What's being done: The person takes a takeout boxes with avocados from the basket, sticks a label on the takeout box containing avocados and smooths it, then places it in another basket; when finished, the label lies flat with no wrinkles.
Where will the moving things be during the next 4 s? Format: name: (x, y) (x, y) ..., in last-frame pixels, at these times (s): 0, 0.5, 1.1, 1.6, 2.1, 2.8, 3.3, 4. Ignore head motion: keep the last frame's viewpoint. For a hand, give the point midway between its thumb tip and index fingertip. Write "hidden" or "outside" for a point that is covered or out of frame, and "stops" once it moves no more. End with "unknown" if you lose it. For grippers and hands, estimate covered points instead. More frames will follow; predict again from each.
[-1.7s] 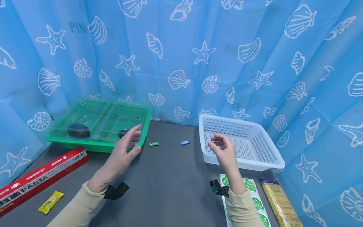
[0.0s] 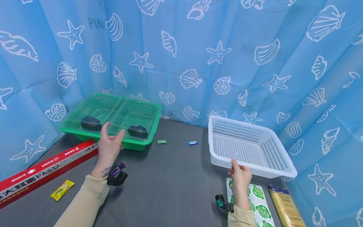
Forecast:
clear takeout box with avocado: (135, 119) (135, 119) (136, 117) (137, 118) (149, 109) (173, 169) (170, 185) (171, 185)
left hand: (120, 125) (131, 121) (134, 115) (135, 115) (135, 114) (147, 158) (149, 171) (147, 183)
right hand: (238, 161) (238, 161) (238, 160) (239, 161) (238, 161) (238, 161) (238, 163) (206, 189)

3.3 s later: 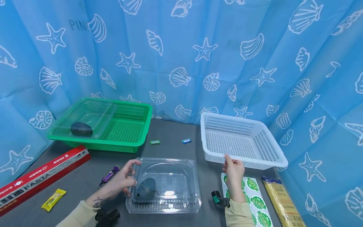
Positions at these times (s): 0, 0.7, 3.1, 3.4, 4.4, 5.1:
clear takeout box with avocado: (163, 185) (164, 184) (169, 163) stops
sheet of green labels: (248, 202) (248, 202) (244, 200) (240, 199) (225, 191) (197, 197)
round green label: hidden (227, 180) (228, 181) (224, 179) (195, 178) (194, 172)
left hand: (142, 173) (141, 185) (141, 195) (142, 194) (164, 181) (194, 188)
right hand: (231, 157) (200, 186) (261, 215) (259, 215) (254, 194) (209, 185)

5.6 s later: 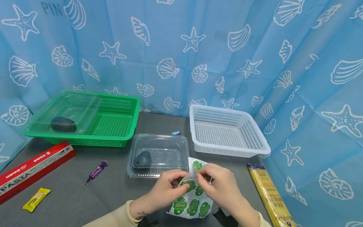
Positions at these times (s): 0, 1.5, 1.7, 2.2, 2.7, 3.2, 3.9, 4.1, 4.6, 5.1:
sheet of green labels: (192, 192) (210, 204) stops
round green label: hidden (174, 147) (169, 143) (165, 146) (162, 149) stops
left hand: (195, 183) (174, 148) (169, 146) (166, 144) (163, 146) (163, 146) (160, 162) (155, 159) (135, 154) (142, 156)
right hand: (202, 176) (183, 155) (175, 153) (173, 145) (171, 150) (169, 152) (174, 157) (180, 153) (193, 155) (190, 156)

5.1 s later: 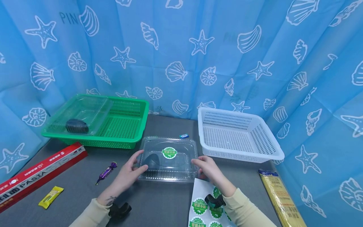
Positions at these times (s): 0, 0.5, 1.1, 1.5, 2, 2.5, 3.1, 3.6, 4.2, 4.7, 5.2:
clear takeout box with avocado: (168, 159) (168, 159) (168, 160) (167, 161) (165, 166) (165, 169) (170, 170) (193, 138) (225, 122) (225, 128) (225, 130)
round green label: (170, 153) (170, 152) (170, 152) (170, 153) (166, 157) (166, 160) (171, 160) (193, 130) (225, 113) (225, 119) (224, 122)
left hand: (149, 158) (146, 151) (117, 140) (114, 135) stops
right hand: (198, 159) (194, 168) (205, 156) (198, 155) (192, 158) (187, 163) (194, 166) (216, 141) (244, 123) (245, 129) (243, 131)

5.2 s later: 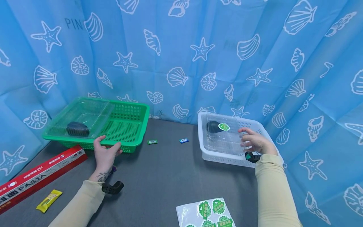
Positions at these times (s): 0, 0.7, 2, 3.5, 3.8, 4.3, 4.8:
clear takeout box with avocado: (81, 117) (81, 117) (81, 117) (88, 120) (89, 120) (94, 121) (95, 119)
left hand: (116, 139) (117, 138) (110, 139) (78, 118) (81, 120) (84, 121) (82, 118)
right hand: (243, 136) (243, 132) (238, 156) stops

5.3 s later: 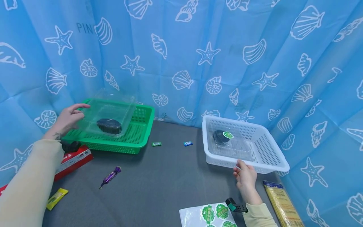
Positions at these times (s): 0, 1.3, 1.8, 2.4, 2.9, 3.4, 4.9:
clear takeout box with avocado: (106, 115) (165, 176) (171, 185) (171, 185) (173, 177) (173, 172) (173, 171)
left hand: (90, 110) (145, 154) (153, 162) (156, 160) (151, 167) (153, 166) (134, 176)
right hand: (243, 161) (241, 161) (208, 170) (205, 179) (207, 176) (206, 171) unknown

